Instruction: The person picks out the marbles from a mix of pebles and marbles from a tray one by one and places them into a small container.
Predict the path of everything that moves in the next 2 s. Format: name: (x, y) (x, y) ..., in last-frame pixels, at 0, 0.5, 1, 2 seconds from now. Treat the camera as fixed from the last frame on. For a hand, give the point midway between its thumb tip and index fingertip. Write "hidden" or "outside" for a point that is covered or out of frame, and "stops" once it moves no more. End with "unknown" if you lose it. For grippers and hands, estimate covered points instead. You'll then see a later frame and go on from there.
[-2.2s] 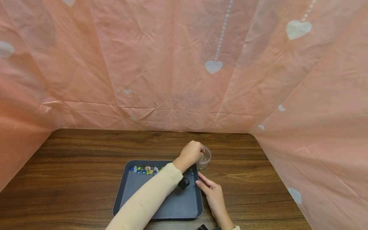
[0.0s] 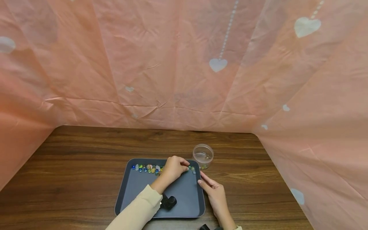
green glass marble: (188, 169) (189, 169) (190, 168) (196, 149)
left hand: (193, 167) (193, 169) (195, 167) (198, 148)

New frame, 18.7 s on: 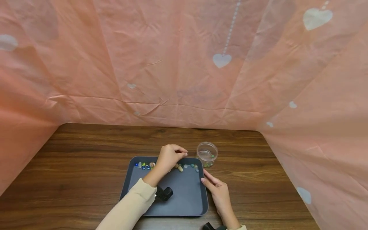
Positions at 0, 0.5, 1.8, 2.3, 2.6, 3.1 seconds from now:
dark green glass marble: hidden (174, 170) (175, 170) (178, 165) (182, 158) (195, 151)
left hand: (191, 153) (180, 160) (180, 171) (182, 165) (185, 158) (198, 150)

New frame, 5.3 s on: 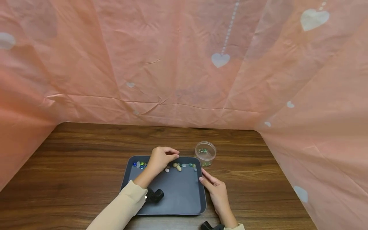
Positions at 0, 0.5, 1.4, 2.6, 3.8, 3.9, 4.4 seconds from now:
dark blue-green glass marble: (170, 165) (170, 165) (171, 165) (182, 151) (206, 153) (206, 153) hidden
left hand: (182, 155) (175, 158) (176, 165) (184, 150) (210, 152) (210, 152) (206, 154)

